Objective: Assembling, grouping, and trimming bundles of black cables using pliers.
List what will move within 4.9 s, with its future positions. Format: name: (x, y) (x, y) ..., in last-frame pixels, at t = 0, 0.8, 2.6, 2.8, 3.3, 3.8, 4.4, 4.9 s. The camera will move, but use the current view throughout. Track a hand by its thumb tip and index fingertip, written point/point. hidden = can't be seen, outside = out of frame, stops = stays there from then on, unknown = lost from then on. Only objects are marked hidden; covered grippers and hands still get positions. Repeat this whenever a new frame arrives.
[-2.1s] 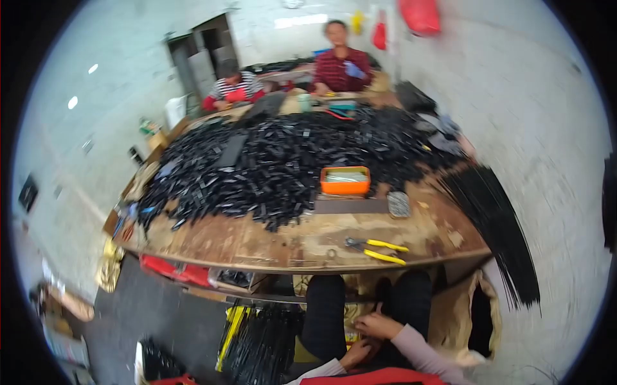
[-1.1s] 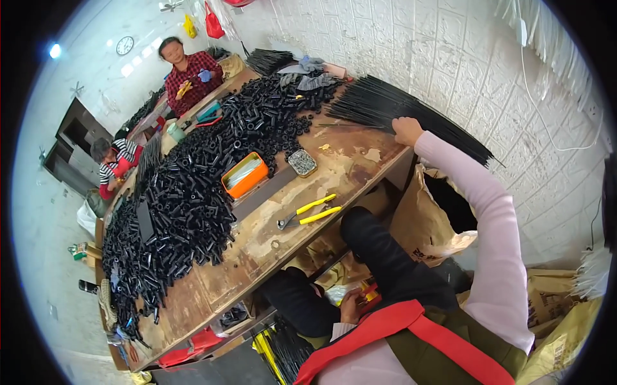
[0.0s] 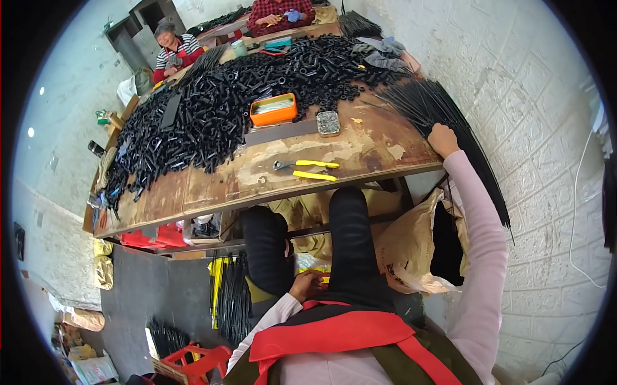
bundle of thin black rods: (436, 127) (401, 59) (222, 188) (233, 169) (225, 153) (245, 171) (244, 172) (247, 166)
yellow-handled pliers: (306, 168) (306, 168) (306, 168) (306, 168) (306, 168) (306, 168) (332, 163) (351, 159)
left hand: (317, 275)/(323, 273) (324, 270)/(330, 267) (225, 198)/(235, 195) (240, 189)/(250, 197) (230, 169)/(238, 166) (232, 171)/(264, 168) (244, 181)/(266, 170) (254, 179)/(271, 166)
right hand: (434, 133)/(437, 133) (399, 44)/(406, 52) (227, 62)/(227, 65) (247, 52)/(247, 57) (260, 39)/(271, 58) (224, 65)/(213, 85) (316, 179)/(309, 160) (361, 164)/(355, 149)

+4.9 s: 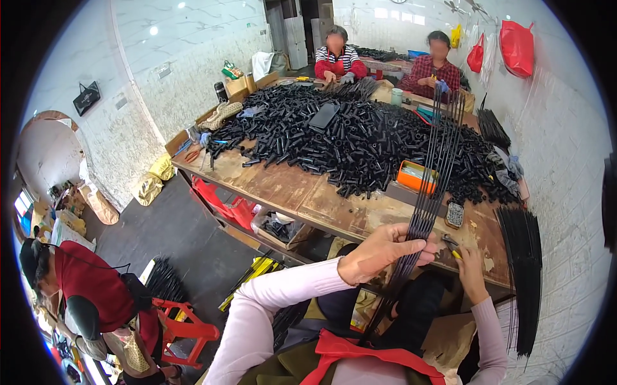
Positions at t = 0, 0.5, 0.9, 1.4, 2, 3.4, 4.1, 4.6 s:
bundle of thin black rods: (419, 226) (422, 224) (422, 228) (421, 231) (423, 232) (401, 242) (410, 230) (416, 218)
left hand: (424, 241)/(433, 237) (419, 235)/(429, 236) (417, 234)/(429, 242) (414, 235)/(428, 244) (417, 234)/(430, 244) (389, 223)/(394, 214) (414, 230)/(419, 221) (419, 238)/(427, 219)
right hand: (459, 260)/(461, 246) (457, 175)/(437, 163) (437, 191)/(417, 188) (434, 197)/(414, 197) (436, 197)/(416, 196) (394, 249)/(390, 244) (415, 246)/(415, 230) (420, 191)/(424, 191)

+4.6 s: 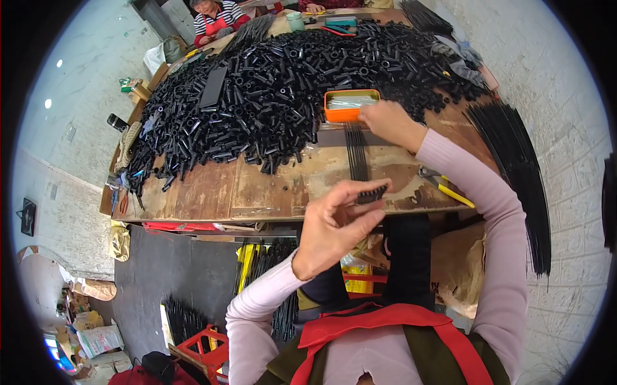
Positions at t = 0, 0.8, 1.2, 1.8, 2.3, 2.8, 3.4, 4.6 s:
bundle of thin black rods: (363, 188) (360, 192) (361, 206) (360, 206) (358, 208) (363, 209) (365, 189) (367, 186)
thin silver wire: hidden hidden (378, 168) (375, 176) (387, 169) (372, 181) (364, 181) (373, 202)
left hand: (378, 215)/(381, 185) (377, 194)/(380, 166) (367, 184)/(375, 168) (366, 183)/(372, 167) (365, 185)/(371, 166) (375, 193)/(382, 172) (369, 220)/(378, 190) (370, 223)/(383, 189)
right hand: (363, 122)/(368, 119) (394, 133)/(384, 121) (419, 187)/(389, 171) (409, 189)/(385, 169) (431, 180)/(415, 162) (414, 185)/(397, 173) (395, 143)/(395, 140) (396, 130)/(382, 122)

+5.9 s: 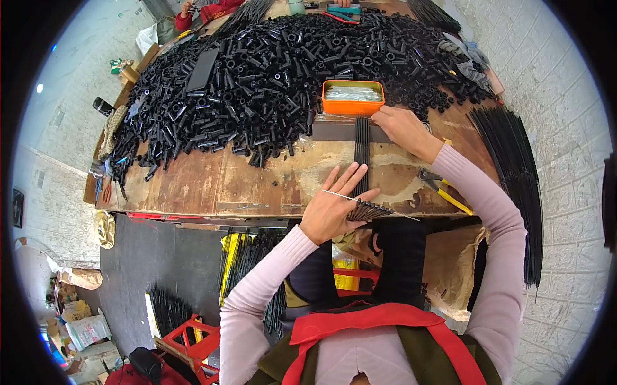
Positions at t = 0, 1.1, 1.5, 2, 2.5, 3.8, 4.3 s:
bundle of thin black rods: (362, 185) (361, 183) (361, 182) (356, 200) (353, 214) hidden (353, 216)
thin silver wire: (370, 205) (386, 203) (386, 205) (360, 254) (332, 299) hidden (344, 297)
thin silver wire: hidden hidden hidden (359, 107) (357, 121) (353, 122) (350, 122)
left hand: (362, 224)/(381, 189) (362, 223)/(381, 189) (363, 225)/(381, 190) (349, 218)/(374, 195) (340, 215)/(373, 197) unknown
right hand: (381, 123)/(373, 117) (361, 101)/(359, 97) (353, 88)/(353, 88) (375, 111)/(365, 103) (387, 127)/(374, 120) (373, 121)/(372, 118) (372, 120)/(370, 118)

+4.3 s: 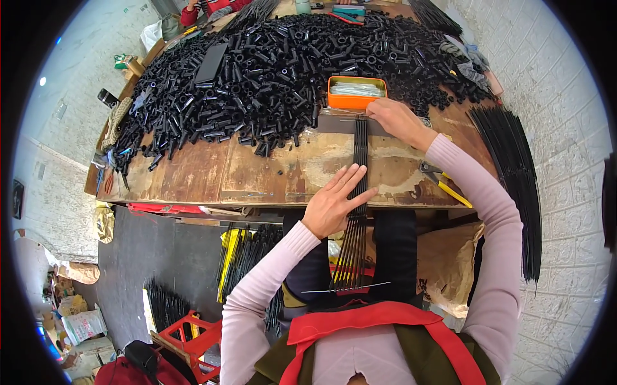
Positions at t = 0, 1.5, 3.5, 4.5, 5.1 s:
bundle of thin black rods: (357, 207) (380, 181) (367, 225) (366, 217) (365, 220)
left hand: (345, 206)/(377, 188) (367, 143)/(372, 142) (344, 277)/(347, 263) (247, 118)/(239, 110) (258, 135)/(251, 131)
right hand: (376, 115)/(374, 113) (367, 205)/(359, 205) (361, 226)/(359, 225) (359, 218)/(355, 218) (360, 218)/(355, 218)

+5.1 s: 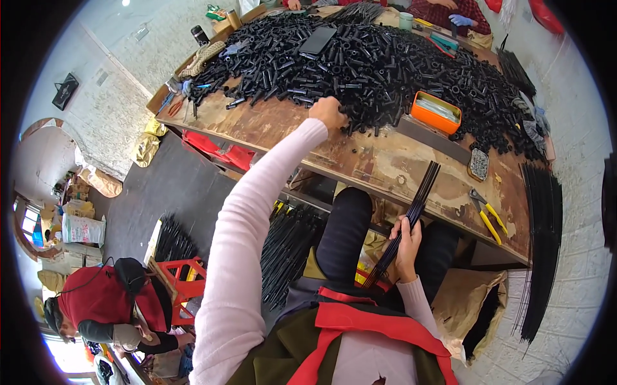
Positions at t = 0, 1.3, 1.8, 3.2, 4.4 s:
bundle of thin black rods: (408, 223) (379, 277) stops
black plastic tube fittings: hidden (353, 198) (348, 211) (350, 217) (350, 216)
left hand: (340, 117)/(335, 112) (369, 196)/(374, 192) (365, 212)/(372, 208) (370, 221)/(375, 216) (369, 221)/(375, 214)
right hand: (405, 219)/(400, 219) (375, 260)/(372, 257) stops

